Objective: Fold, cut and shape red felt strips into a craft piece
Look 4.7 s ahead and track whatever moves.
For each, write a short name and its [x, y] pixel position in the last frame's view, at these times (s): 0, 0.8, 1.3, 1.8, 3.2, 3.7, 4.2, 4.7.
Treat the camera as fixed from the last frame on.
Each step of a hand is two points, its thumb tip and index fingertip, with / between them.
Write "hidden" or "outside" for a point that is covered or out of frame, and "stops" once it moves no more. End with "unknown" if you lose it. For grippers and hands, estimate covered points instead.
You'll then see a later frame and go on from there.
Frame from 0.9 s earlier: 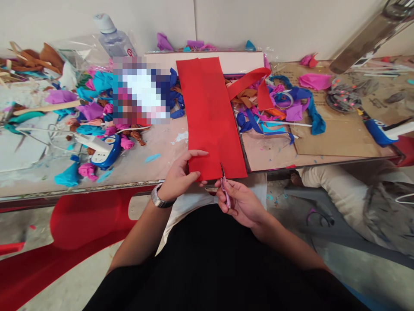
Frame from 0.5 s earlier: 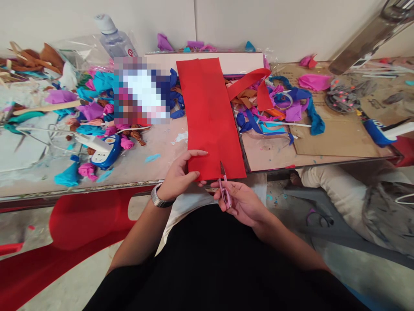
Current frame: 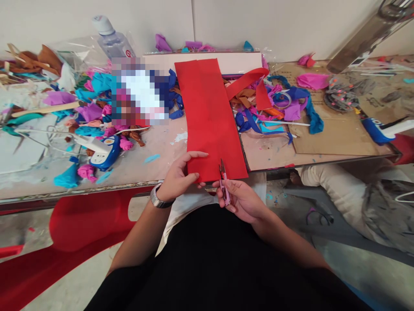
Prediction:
wide red felt sheet: [210, 119] [209, 120] [209, 120] [208, 120] [208, 120] [210, 129] stops
pink thread snips: [224, 184] [224, 183] [223, 183] [223, 183] [244, 200] [230, 197] [226, 194] [227, 195]
left hand: [201, 174]/[206, 157] [201, 174]/[206, 157] [201, 174]/[206, 157] [201, 174]/[206, 157] [201, 175]/[207, 157] [205, 186]/[210, 169] [203, 189]/[206, 171] [204, 192]/[207, 173]
right hand: [225, 180]/[215, 186] [223, 179]/[215, 185] [222, 178]/[214, 185] [222, 179]/[215, 185] [248, 194]/[231, 199] [230, 191]/[219, 200] [226, 192]/[218, 199] [225, 194]/[222, 200]

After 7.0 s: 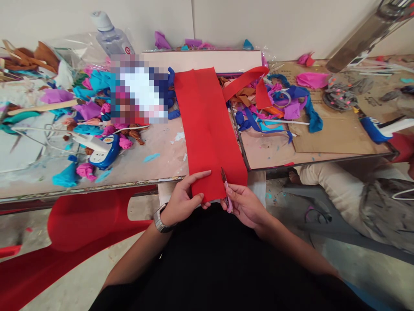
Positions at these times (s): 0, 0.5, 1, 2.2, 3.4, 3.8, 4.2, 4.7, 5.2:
wide red felt sheet: [210, 131] [209, 132] [209, 132] [210, 136] [209, 145] stops
pink thread snips: [227, 192] [226, 189] [226, 189] [224, 186] stops

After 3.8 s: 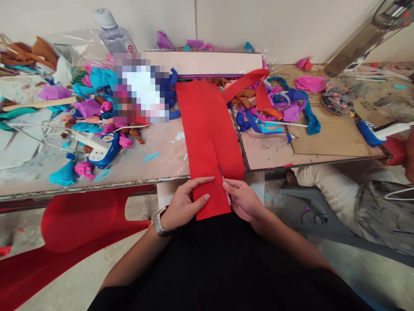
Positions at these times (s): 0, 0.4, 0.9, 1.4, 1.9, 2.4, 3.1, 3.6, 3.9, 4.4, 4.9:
left hand: [210, 194]/[213, 179] [210, 194]/[213, 178] [209, 194]/[212, 178] [210, 195]/[213, 179] [208, 196]/[212, 179] [210, 199]/[213, 182] [209, 200]/[212, 182] [209, 202]/[214, 186] [209, 203]/[214, 190] [207, 199]/[210, 181] [210, 198]/[213, 185]

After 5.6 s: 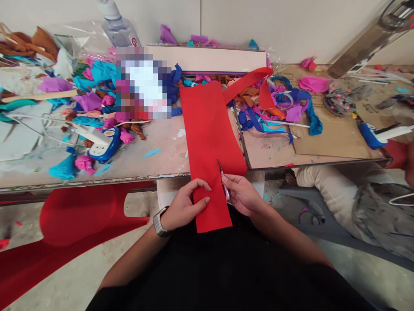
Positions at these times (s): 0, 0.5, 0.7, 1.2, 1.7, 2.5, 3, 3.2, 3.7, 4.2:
left hand: [208, 197]/[208, 192] [209, 200]/[209, 195] [208, 200]/[209, 195] [208, 198]/[209, 192] [209, 196]/[210, 185] [209, 198]/[210, 188] [208, 200]/[210, 190] [207, 201]/[211, 190] [207, 201]/[210, 191] [207, 193]/[208, 183]

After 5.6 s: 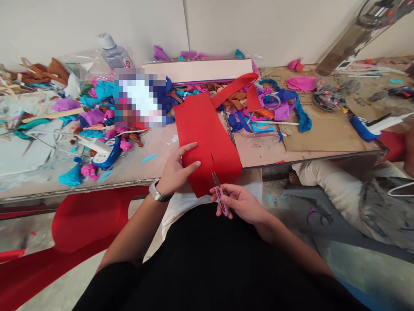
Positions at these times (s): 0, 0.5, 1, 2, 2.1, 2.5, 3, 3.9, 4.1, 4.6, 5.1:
wide red felt sheet: [207, 145] [206, 149] [206, 145] [199, 136] [200, 134] [200, 134] [200, 140] [200, 139] [200, 141] [196, 139] [196, 137]
pink thread snips: [219, 194] [220, 185] [219, 179] [216, 171] [216, 170] [216, 172] [215, 172] [214, 174] [214, 173] stops
left hand: [201, 162]/[197, 144] [203, 165]/[200, 150] [202, 167]/[201, 152] [200, 163]/[195, 142] [200, 164]/[194, 141] [199, 163]/[192, 141] [200, 161]/[196, 148] stops
right hand: [219, 196]/[211, 194] [220, 183]/[212, 183] [217, 177]/[212, 183] [213, 170]/[209, 175] [213, 169]/[209, 174] [213, 172]/[210, 178] [213, 171]/[209, 175] [211, 171]/[208, 176] [210, 169]/[209, 178] [210, 169]/[207, 176] [210, 169]/[206, 174]

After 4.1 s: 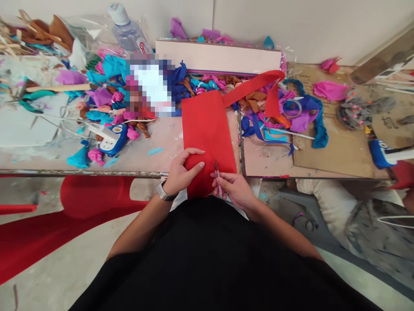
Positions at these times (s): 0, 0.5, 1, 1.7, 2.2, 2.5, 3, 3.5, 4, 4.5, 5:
wide red felt sheet: [208, 145] [206, 142] [205, 141] [206, 139] [206, 138] [205, 136] [208, 137] [207, 137] [206, 137] [210, 140] [210, 142]
pink thread snips: [218, 180] [218, 177] [217, 177] [217, 175] [217, 174] [220, 175] [219, 175] [219, 174] [221, 174] [223, 177] [227, 178]
left hand: [204, 162]/[202, 154] [204, 162]/[202, 154] [203, 161]/[201, 153] [202, 161]/[201, 154] [205, 165]/[202, 147] [203, 165]/[201, 147] [204, 168]/[199, 144] [203, 168]/[198, 144] [206, 169]/[200, 144] [192, 153]/[197, 140] [203, 158]/[212, 153]
right hand: [215, 177]/[212, 183] [214, 177]/[210, 180] [214, 176]/[210, 178] [214, 175]/[210, 176] [215, 175]/[210, 177] [219, 174]/[214, 177] [217, 177]/[218, 175] [216, 177]/[215, 173] [219, 178]/[222, 173] [223, 180]/[224, 174] [228, 181]/[233, 180]

